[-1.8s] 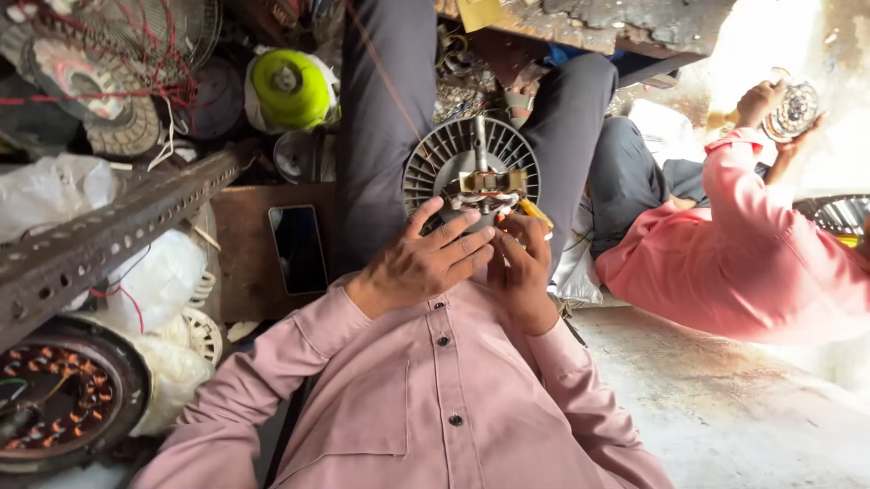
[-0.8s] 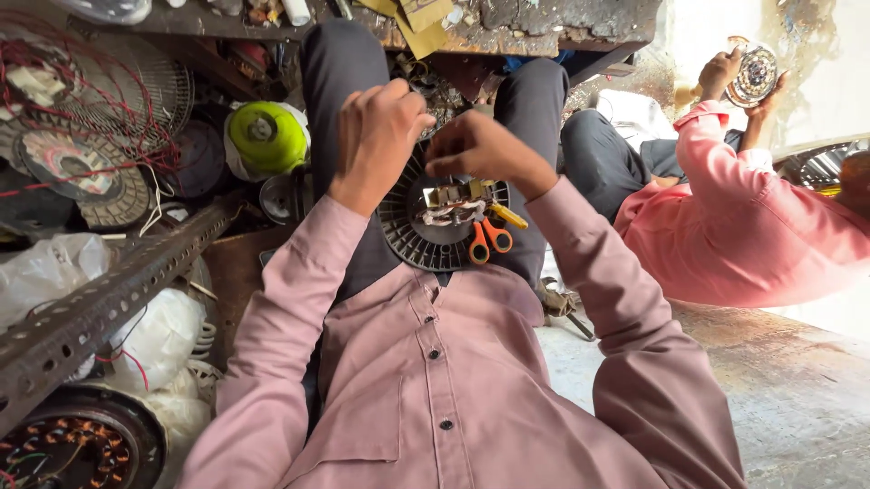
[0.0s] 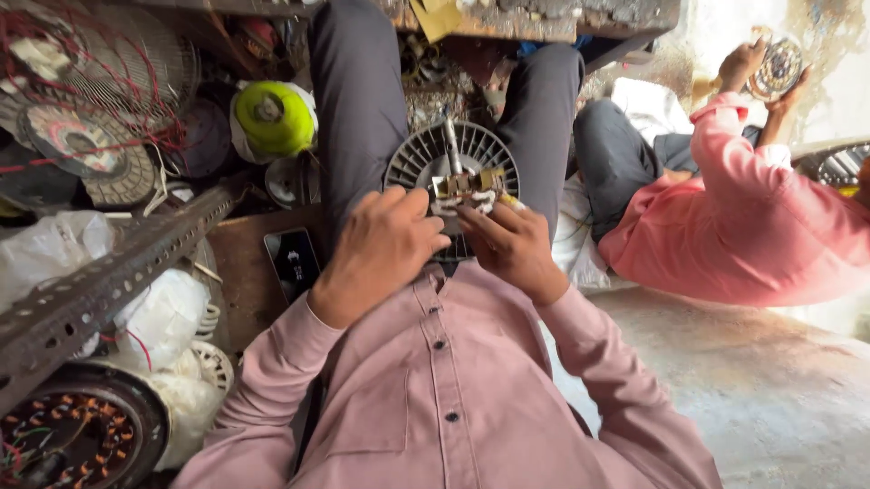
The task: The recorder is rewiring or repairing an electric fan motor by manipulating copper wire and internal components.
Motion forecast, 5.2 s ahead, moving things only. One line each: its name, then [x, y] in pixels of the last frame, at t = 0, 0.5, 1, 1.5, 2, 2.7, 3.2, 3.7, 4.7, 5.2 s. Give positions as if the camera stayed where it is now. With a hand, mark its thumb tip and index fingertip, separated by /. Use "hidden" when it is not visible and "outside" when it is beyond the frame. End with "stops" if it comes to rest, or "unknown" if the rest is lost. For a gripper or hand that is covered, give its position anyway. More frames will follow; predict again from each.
thin copper winding wire: [359, 145] [360, 158] [360, 170] hidden hidden [338, 195] [353, 180] [368, 167] [361, 176] [358, 181]
left hand: [445, 243]/[429, 241] [457, 123]/[440, 116] [488, 250]/[484, 215] [427, 202]/[410, 217] [457, 116]/[436, 112] [447, 258]/[433, 259] [460, 138]/[440, 134] [475, 248]/[462, 243] [457, 119]/[441, 123] [471, 254]/[460, 247]
right hand: [466, 225]/[460, 208] [497, 147]/[509, 148] [477, 181]/[472, 171] [464, 249]/[459, 222] [451, 168]/[451, 158] [475, 247]/[466, 230] [484, 154]/[495, 151] [483, 178]/[481, 170] [460, 155]/[453, 146] [504, 175]/[514, 180]

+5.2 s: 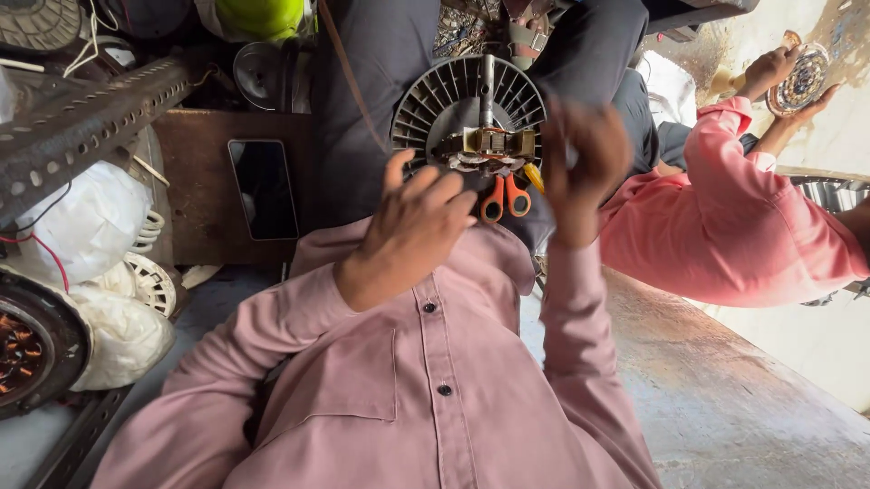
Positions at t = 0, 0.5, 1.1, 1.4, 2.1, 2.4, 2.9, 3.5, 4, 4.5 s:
thin copper winding wire: [356, 95] [375, 77] [398, 54] [374, 92] [392, 78] [397, 74] [409, 79] [354, 96] hidden hidden
left hand: [474, 220]/[463, 209] [465, 51]/[451, 66] [522, 188]/[502, 189] [467, 259]/[459, 264] [503, 238]/[506, 235] [502, 244]/[506, 242] [507, 243]/[506, 244] [436, 253]/[439, 259] [472, 98]/[448, 96] [494, 94]/[460, 97]
right hand: [532, 134]/[542, 143] [475, 196]/[489, 166] [501, 115]/[505, 107] [528, 110]/[538, 105] [510, 133]/[505, 117] [522, 138]/[516, 112] [505, 127]/[499, 120] [526, 145]/[525, 149] [465, 214]/[480, 175] [499, 116]/[500, 111]

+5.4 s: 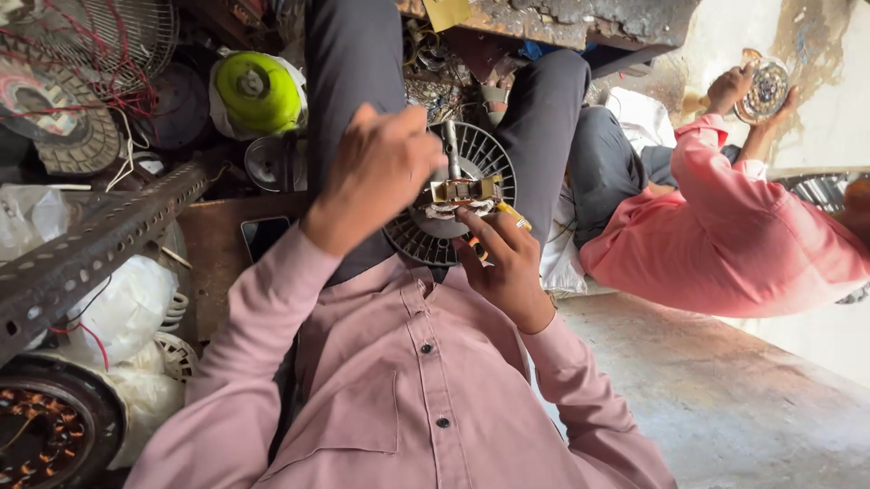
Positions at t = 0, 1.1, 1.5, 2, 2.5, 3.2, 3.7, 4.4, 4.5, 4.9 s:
thin copper winding wire: hidden [291, 152] [309, 137] [330, 117] [280, 158] [332, 10] [333, 182] [342, 173] [344, 171] [349, 165]
left hand: [446, 156]/[424, 168] [431, 250]/[428, 245] [438, 126]/[426, 128] [484, 217]/[470, 219] [432, 248]/[427, 244] [466, 102]/[446, 100] [456, 268]/[451, 259] [461, 118]/[448, 110] [477, 114]/[461, 107] [486, 255]/[479, 238]
right hand: [461, 236]/[464, 213] [461, 239]/[457, 220] [495, 190]/[515, 207] [462, 168]/[457, 164] [457, 242]/[459, 226] [446, 163]/[445, 161] [500, 157]/[514, 151] [494, 135]/[514, 127] [455, 157]/[463, 151] [482, 189]/[480, 176]

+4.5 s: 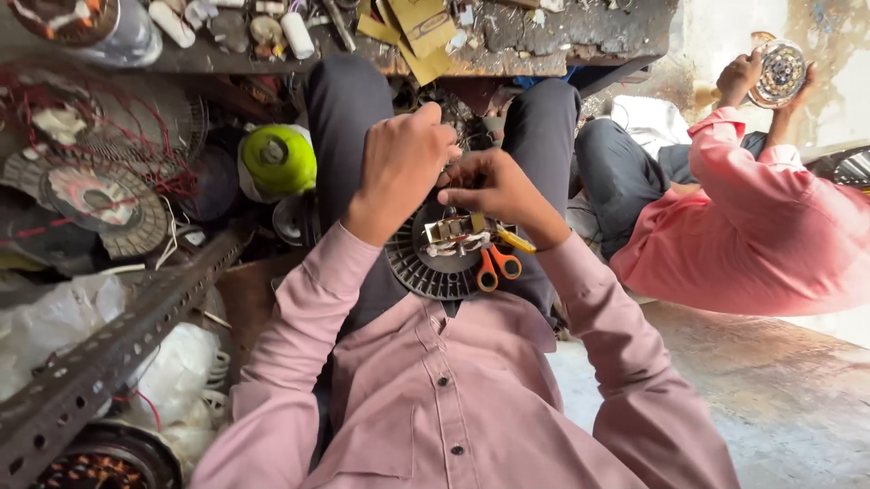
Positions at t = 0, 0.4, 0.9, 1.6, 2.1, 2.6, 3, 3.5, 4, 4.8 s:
thin copper winding wire: [345, 224] [348, 219] [237, 116] [322, 158] [336, 216] [333, 220] [331, 223] [328, 228] [316, 207] [310, 192]
left hand: [458, 155]/[442, 152] [484, 284]/[475, 269] [414, 220]/[402, 224] [466, 212]/[456, 215] [453, 309]/[450, 308] [418, 184]/[405, 181] [447, 154]/[425, 145] [447, 302]/[448, 286] [465, 285]/[467, 281] [466, 290]/[467, 287]
right hand: [448, 194]/[456, 186] [475, 221]/[470, 210] [455, 273]/[451, 250] [460, 197]/[455, 192] [488, 202]/[489, 209] [454, 271]/[448, 248] [430, 202]/[423, 196] [469, 206]/[468, 203] [488, 235]/[491, 220] [497, 228]/[462, 209]

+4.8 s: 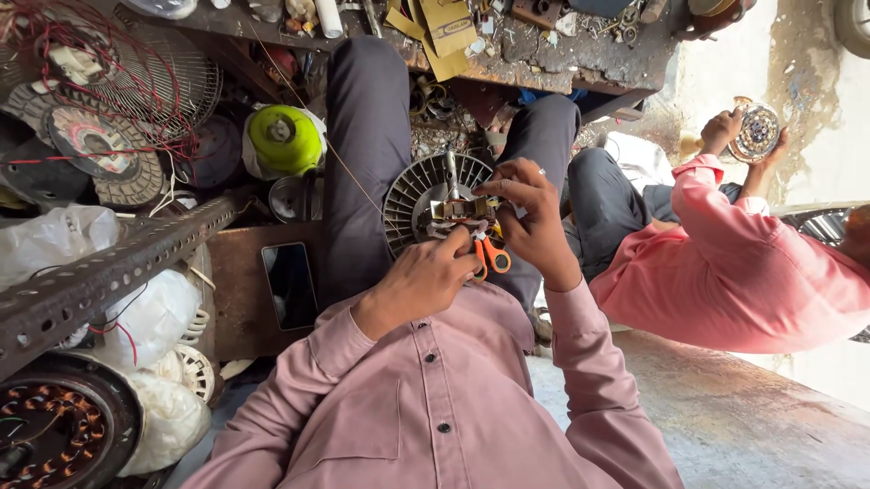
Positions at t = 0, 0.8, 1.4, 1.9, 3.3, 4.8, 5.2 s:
thin copper winding wire: [333, 153] hidden hidden [347, 195] [356, 188] [347, 166] [343, 193]
left hand: [470, 271]/[471, 268] [423, 179]/[421, 180] [454, 148]/[440, 148] [455, 272]/[458, 239] [471, 269]/[469, 249] [469, 247]/[471, 230] [437, 291]/[435, 291]
right hand: [508, 213]/[478, 188] [455, 248]/[457, 221] [460, 184]/[460, 180] [484, 185]/[484, 182] [475, 192]/[475, 189] [469, 195]/[469, 190] [470, 234]/[474, 224]

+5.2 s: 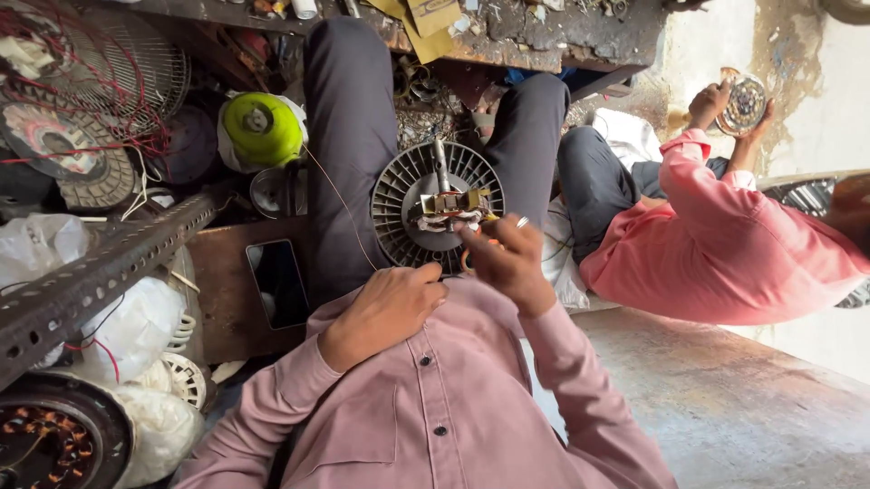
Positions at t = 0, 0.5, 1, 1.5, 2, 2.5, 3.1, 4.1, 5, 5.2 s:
thin copper winding wire: [340, 200] [325, 195] [309, 189] [290, 183] hidden hidden [340, 200] [334, 144] [328, 184] [327, 181]
left hand: [438, 298]/[436, 298] [443, 159]/[429, 155] [483, 199]/[466, 206] [427, 269]/[424, 256] [438, 161]/[424, 157] [464, 168]/[442, 166] [459, 264]/[462, 246] [468, 199]/[469, 185] [443, 268]/[444, 265] [445, 274]/[444, 271]
right hand: [471, 239]/[476, 230] [477, 233]/[491, 223] [477, 187]/[473, 180] [459, 247]/[453, 238] [461, 247]/[462, 235] [458, 185]/[452, 179] [468, 198]/[466, 196] [477, 170]/[482, 166] [466, 232]/[468, 199] [461, 239]/[465, 205]

